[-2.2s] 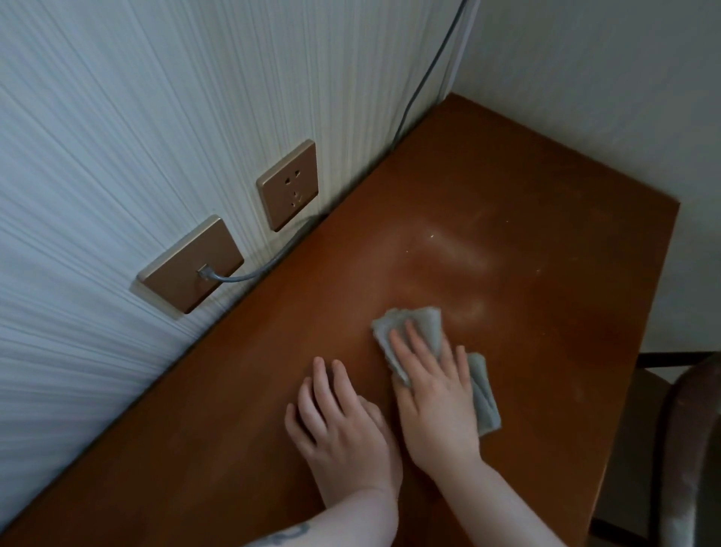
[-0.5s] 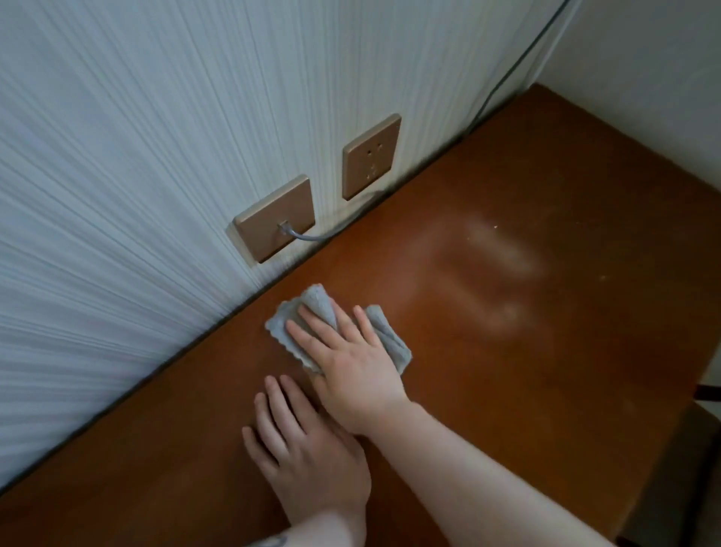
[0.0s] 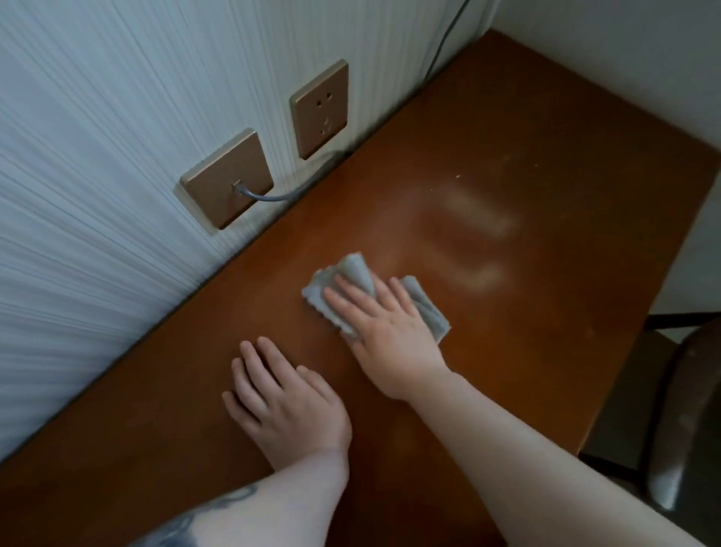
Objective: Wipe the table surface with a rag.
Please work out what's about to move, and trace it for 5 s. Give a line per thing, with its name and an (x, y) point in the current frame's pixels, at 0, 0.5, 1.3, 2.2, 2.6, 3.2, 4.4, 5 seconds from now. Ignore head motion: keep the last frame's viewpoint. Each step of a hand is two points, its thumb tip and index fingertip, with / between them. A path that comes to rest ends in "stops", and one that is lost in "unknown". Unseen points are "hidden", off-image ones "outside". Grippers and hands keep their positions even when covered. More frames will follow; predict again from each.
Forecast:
gray cleaning rag: (372, 301) (574, 358) (532, 342) (555, 362) (552, 366) (602, 338) (578, 293) (646, 255)
left hand: (299, 372)/(265, 348) (456, 350)/(445, 312) (469, 350)/(447, 317) (462, 348)/(449, 316) (464, 353)/(448, 317) (463, 349)/(447, 317) (505, 345)/(491, 310) (471, 273)/(449, 244)
right hand: (345, 324)/(330, 281) (530, 343)/(555, 299) (512, 361)/(490, 316) (519, 377)/(524, 328) (523, 384)/(510, 336) (559, 342)/(562, 294) (557, 308)/(543, 262) (614, 259)/(623, 219)

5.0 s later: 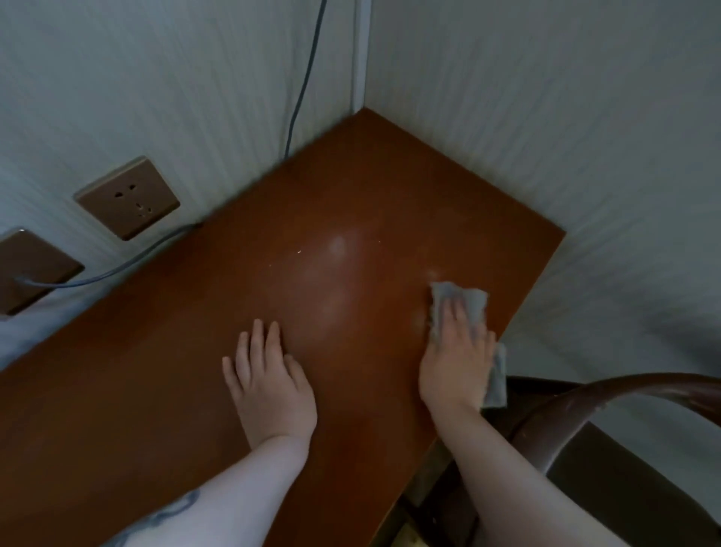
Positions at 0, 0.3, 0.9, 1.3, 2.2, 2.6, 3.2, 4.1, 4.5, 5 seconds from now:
gray cleaning rag: (466, 336) (336, 349) (418, 318) (328, 357) (295, 343) (255, 318) (233, 296) (319, 325) (451, 323) (485, 335)
left hand: (286, 355)/(273, 324) (290, 357)/(276, 331) (287, 354)/(277, 326) (282, 357)/(268, 325) (176, 357)/(149, 339) (200, 339)/(185, 313) (195, 340)/(181, 316) (196, 339)/(181, 314) (193, 338)/(179, 312) (305, 325)/(306, 290)
right hand: (438, 339)/(449, 298) (308, 359)/(300, 317) (401, 329)/(399, 283) (308, 374)/(290, 337) (269, 371)/(259, 332) (232, 346)/(214, 310) (206, 320)/(190, 288) (305, 343)/(296, 299) (424, 323)/(439, 289) (472, 343)/(476, 301)

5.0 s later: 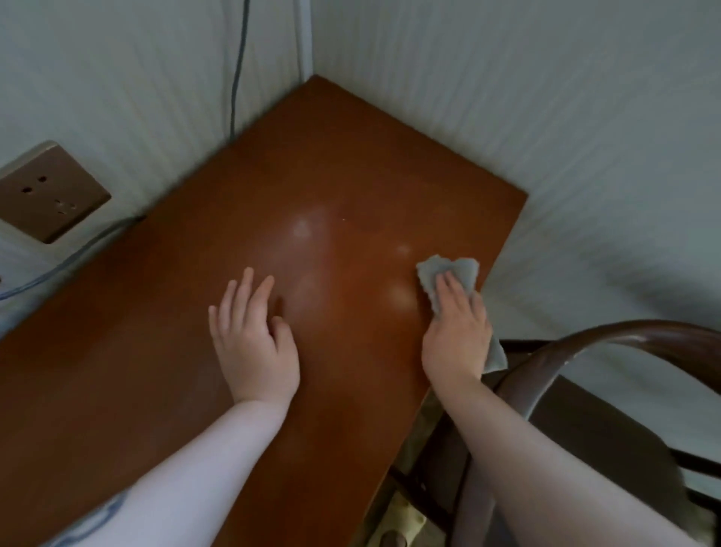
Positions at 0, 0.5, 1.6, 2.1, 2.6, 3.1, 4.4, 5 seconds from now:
gray cleaning rag: (457, 306) (495, 271) (332, 330) (291, 286) (294, 263) (301, 251) (442, 202) (474, 235)
left hand: (270, 316)/(268, 279) (312, 287)/(287, 262) (239, 335)/(213, 314) (250, 331)/(217, 317) (253, 329)/(228, 309) (257, 323)/(231, 295) stops
right hand: (446, 315)/(446, 273) (485, 276)/(491, 240) (307, 360)/(293, 323) (266, 314)/(251, 287) (259, 285)/(253, 252) (273, 271)/(262, 240) (413, 198)/(425, 174) (441, 229)/(458, 205)

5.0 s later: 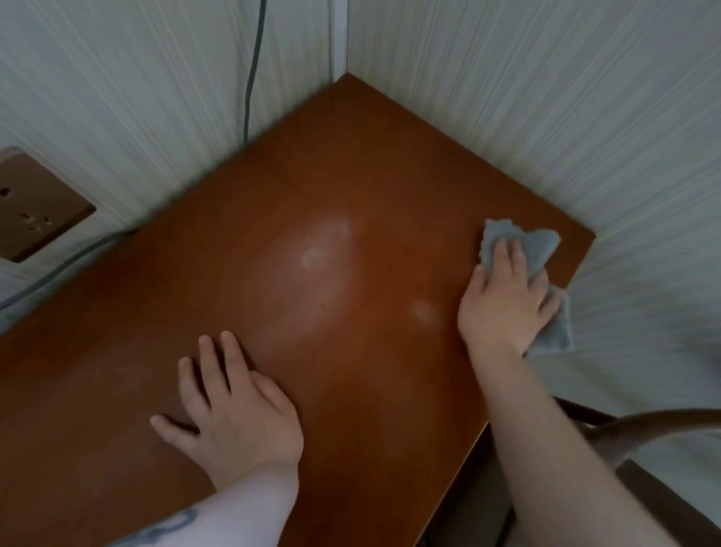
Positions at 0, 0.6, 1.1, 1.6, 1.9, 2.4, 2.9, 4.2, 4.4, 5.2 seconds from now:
gray cleaning rag: (524, 282) (393, 388) (410, 389) (441, 353) (340, 261) (303, 269) (277, 207) (333, 281) (307, 234) (354, 125)
left hand: (251, 375)/(226, 338) (248, 375)/(227, 338) (247, 374)/(227, 338) (249, 376)/(228, 338) (250, 377)/(231, 340) (165, 337)/(147, 313) (138, 329)/(112, 315) (240, 290)/(227, 255) (247, 256)/(231, 236) (259, 259)/(238, 231)
right hand: (482, 270)/(506, 243) (353, 415)/(349, 358) (363, 407)/(366, 354) (392, 356)/(402, 314) (301, 277)/(293, 239) (263, 297)/(250, 258) (241, 220)/(232, 193) (304, 319)/(286, 288) (283, 268)/(260, 241) (318, 133)/(319, 107)

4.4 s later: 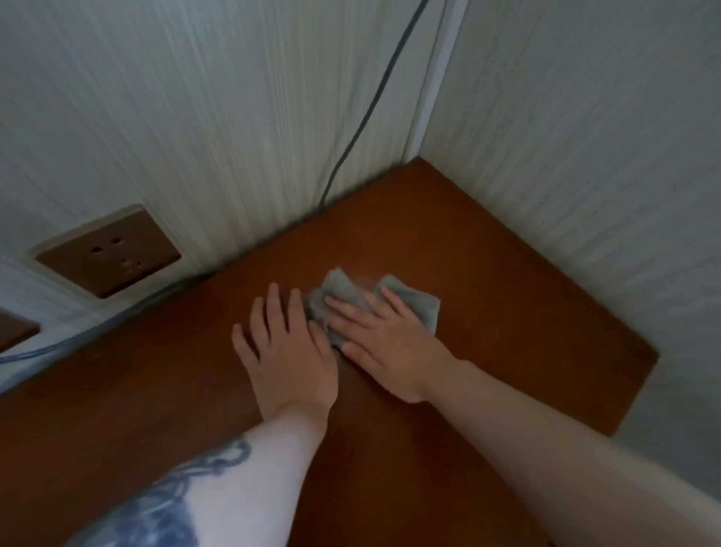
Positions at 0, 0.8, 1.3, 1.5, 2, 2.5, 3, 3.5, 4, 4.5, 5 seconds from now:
gray cleaning rag: (370, 309) (422, 205) (421, 195) (455, 208) (444, 261) (461, 377) (493, 499) (519, 405) (520, 365) (569, 330) (537, 386)
left hand: (309, 321)/(294, 295) (317, 323)/(300, 290) (318, 324)/(300, 293) (319, 325)/(301, 294) (318, 324)/(300, 294) (315, 322)/(299, 289) (442, 391)/(445, 345) (454, 377)/(433, 337) (452, 377)/(433, 337) (457, 375)/(434, 337) (415, 363)/(410, 325)
right hand: (343, 340)/(322, 307) (387, 208)/(391, 183) (388, 194)/(391, 170) (424, 198)/(439, 179) (404, 256)/(416, 231) (419, 374)/(428, 336) (423, 522)/(417, 464) (485, 420)/(475, 375) (493, 383)/(490, 340) (538, 329)/(540, 294) (501, 392)/(487, 345)

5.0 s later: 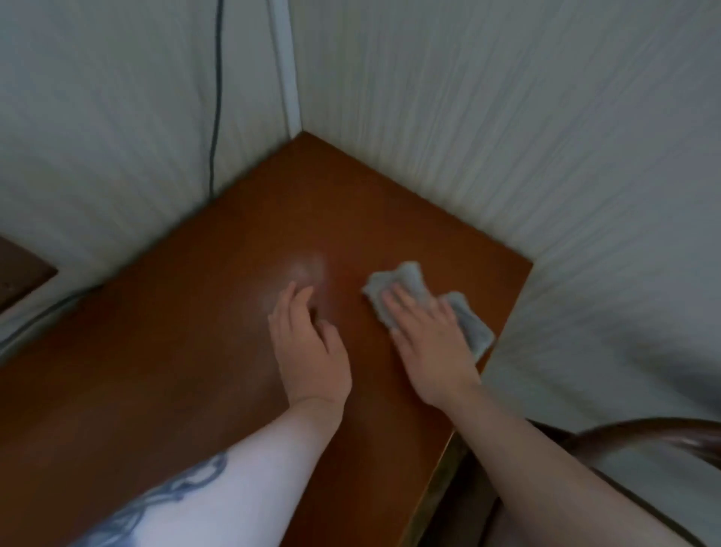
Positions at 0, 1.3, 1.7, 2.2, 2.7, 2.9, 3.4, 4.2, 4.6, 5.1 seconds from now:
gray cleaning rag: (426, 312) (388, 275) (311, 179) (452, 234) (481, 303) (368, 340) (475, 350) (398, 492) (361, 498) (452, 354)
left hand: (314, 318)/(306, 287) (297, 270)/(277, 241) (300, 267)/(279, 244) (301, 270)/(282, 252) (296, 273)/(280, 250) (288, 281)/(272, 247) (399, 413)/(392, 364) (341, 542)/(324, 470) outside/(258, 501) (385, 400)/(383, 350)
right hand: (394, 324)/(383, 289) (349, 281)/(354, 250) (283, 189)/(279, 165) (425, 225)/(435, 213) (454, 306)/(463, 278) (344, 369)/(329, 321) (485, 373)/(466, 344) (373, 517)/(390, 437) outside/(334, 461) (428, 365)/(447, 323)

